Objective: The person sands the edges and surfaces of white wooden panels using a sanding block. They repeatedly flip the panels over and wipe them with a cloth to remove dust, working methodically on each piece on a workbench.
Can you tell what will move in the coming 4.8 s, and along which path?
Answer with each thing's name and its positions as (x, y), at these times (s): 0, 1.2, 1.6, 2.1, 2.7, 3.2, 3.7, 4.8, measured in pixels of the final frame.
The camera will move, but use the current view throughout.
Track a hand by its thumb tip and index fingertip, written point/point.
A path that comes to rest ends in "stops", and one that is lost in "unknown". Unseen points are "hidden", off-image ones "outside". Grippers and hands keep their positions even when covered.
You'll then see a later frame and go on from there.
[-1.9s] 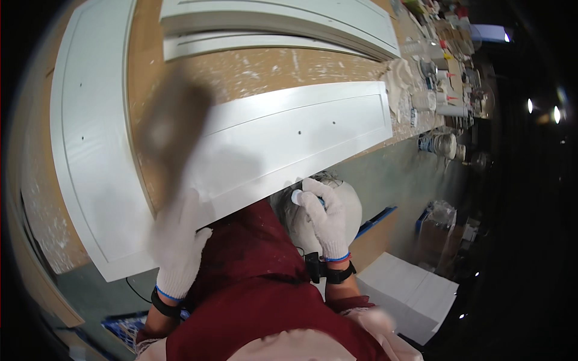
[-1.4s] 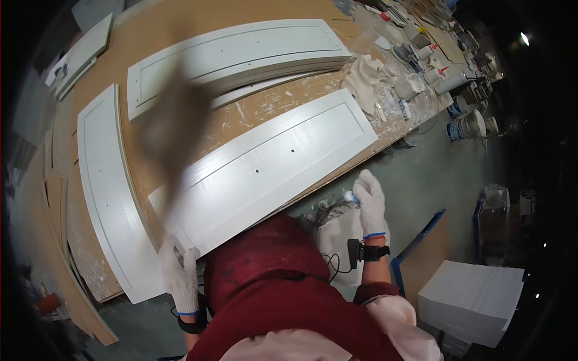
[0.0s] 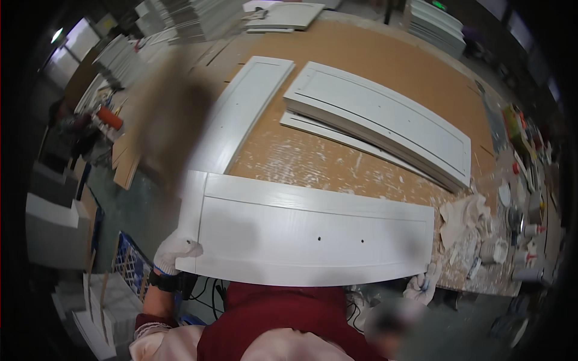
white wooden panel: (312, 233) (212, 122) (223, 125) (231, 117) stops
white wooden panel: (388, 113) (388, 113) (388, 113) (388, 113) (388, 121) (386, 124) (377, 155) (350, 205)
small blue and white block: hidden (301, 190) (347, 207) (419, 241) (461, 221) hidden hidden (462, 230)
left hand: (192, 244)/(197, 237) (181, 210)/(189, 200) (193, 208)/(198, 201) (177, 203)/(176, 215) (307, 107)/(290, 99) (294, 94)/(278, 104) (278, 107)/(271, 118) (228, 178)/(240, 177)
right hand: (432, 276)/(439, 263) (291, 170)/(292, 153) (343, 190)/(343, 177) (415, 245)/(419, 231) (462, 220)/(469, 209) (459, 176)/(461, 190) (463, 190)/(458, 200) (439, 251)/(436, 240)

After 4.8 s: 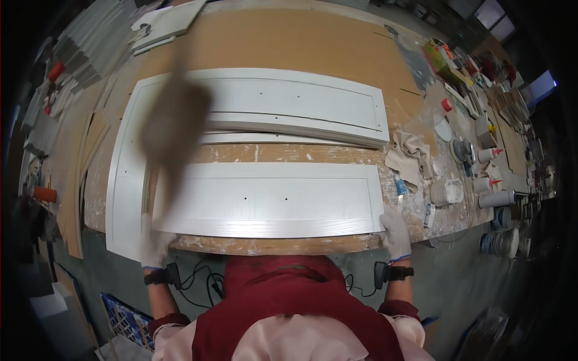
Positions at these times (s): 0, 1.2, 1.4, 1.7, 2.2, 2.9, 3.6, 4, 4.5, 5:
white wooden panel: (268, 199) (272, 199) (278, 196) (286, 193) (278, 201) (296, 192) (283, 202) (279, 213) (280, 206) (296, 202)
left hand: (147, 216)/(159, 209) (150, 213)/(157, 218) (123, 197)/(134, 199) (106, 176)/(117, 192) (153, 202)/(150, 206) (179, 195)/(165, 196) (204, 238)/(194, 217) (237, 258)/(238, 236) (221, 241)/(232, 223) (326, 241)/(342, 218)
right hand: (381, 214)/(374, 203) (392, 199)/(389, 202) (412, 186)/(403, 187) (414, 175)/(409, 171) (394, 208)/(390, 211) (377, 229)/(382, 229) (376, 239)/(391, 229) (380, 245)/(382, 238) (398, 239)/(398, 232) (393, 211)/(398, 210)

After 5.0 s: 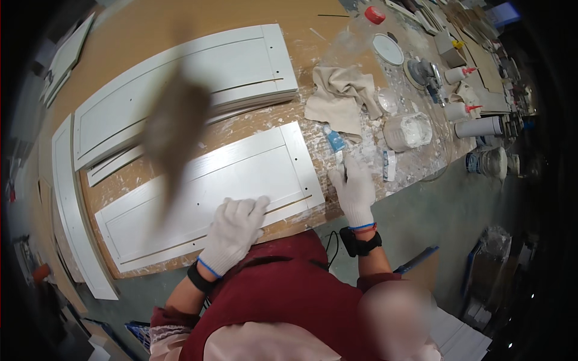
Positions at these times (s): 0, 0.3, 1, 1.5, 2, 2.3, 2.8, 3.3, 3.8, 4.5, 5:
thin metal putty scraper: (340, 162) (341, 170) (390, 161) (419, 132) (417, 127) (426, 133) (421, 150) (415, 124) (413, 124) (426, 128) (412, 145)
left hand: (256, 232)/(263, 204) (274, 221)/(282, 195) stops
right hand: (337, 171)/(345, 167) (342, 180)/(349, 185) (386, 171)/(384, 162) (419, 133)/(420, 130) (420, 133)/(425, 136) (432, 134)/(431, 138) (424, 153)/(417, 146) (419, 127)/(419, 125) (416, 128)/(417, 132) (429, 128)/(428, 131) (416, 148)/(412, 150)

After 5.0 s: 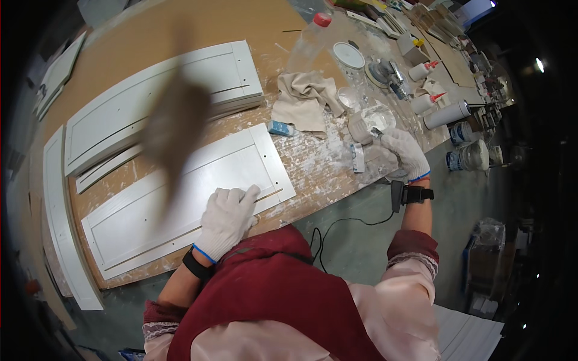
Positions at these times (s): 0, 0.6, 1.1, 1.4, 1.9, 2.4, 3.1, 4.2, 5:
thin metal putty scraper: (377, 134) (296, 205) (288, 205) stops
right hand: (382, 137)/(378, 140) (308, 212)/(298, 197) (299, 217)/(291, 200) (297, 218)/(289, 200) (296, 219)/(292, 199) stops

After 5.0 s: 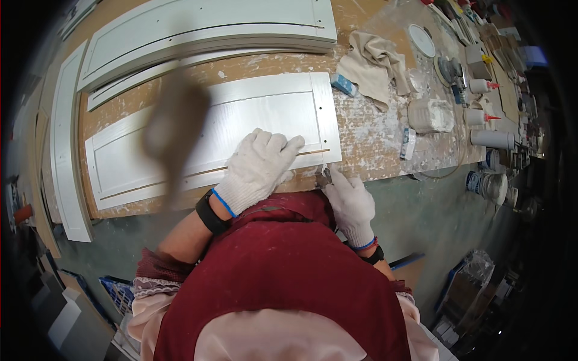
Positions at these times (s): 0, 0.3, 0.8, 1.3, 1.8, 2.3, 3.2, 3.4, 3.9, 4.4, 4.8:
thin metal putty scraper: (326, 171) (323, 168) (325, 174) (322, 179) (327, 160) (324, 161) (324, 157) (322, 158) (322, 159) (322, 172) (320, 179)
left hand: (285, 171)/(301, 143) (284, 170)/(300, 143) (284, 169)/(301, 142) (284, 170)/(300, 143) (284, 169)/(301, 143) (284, 170)/(301, 142) (284, 171)/(300, 143) (283, 170)/(300, 142) (283, 169)/(299, 142) (288, 169)/(300, 141) (270, 172)/(272, 141)
right hand: (328, 187)/(331, 166) (325, 183)/(328, 161) (327, 188)/(330, 167) (329, 191)/(330, 170) (341, 172)/(338, 158) (334, 164)/(341, 170) (334, 163)/(343, 160) (331, 165)/(343, 162) (342, 175)/(334, 161) (342, 182)/(333, 169) (336, 185)/(325, 174)

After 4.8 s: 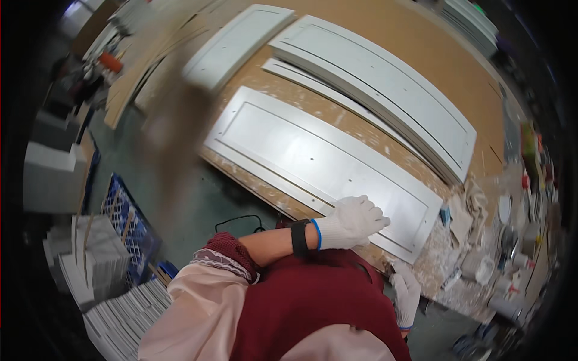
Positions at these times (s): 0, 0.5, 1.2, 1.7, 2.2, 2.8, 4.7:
white wooden panel: (325, 167) (325, 167) (332, 171) stops
thin metal putty scraper: (388, 266) (368, 262) (444, 263) (484, 279) (479, 276) (458, 262) (458, 262)
left hand: (364, 239)/(383, 220) (336, 220)/(349, 200) (332, 218)/(346, 200) (327, 214)/(347, 196) stops
right hand: (396, 276)/(394, 265) (396, 257)/(389, 260) (431, 270)/(435, 259) (466, 282)/(478, 279) (458, 279)/(468, 276) (443, 273)/(457, 271) (446, 285)/(454, 304)

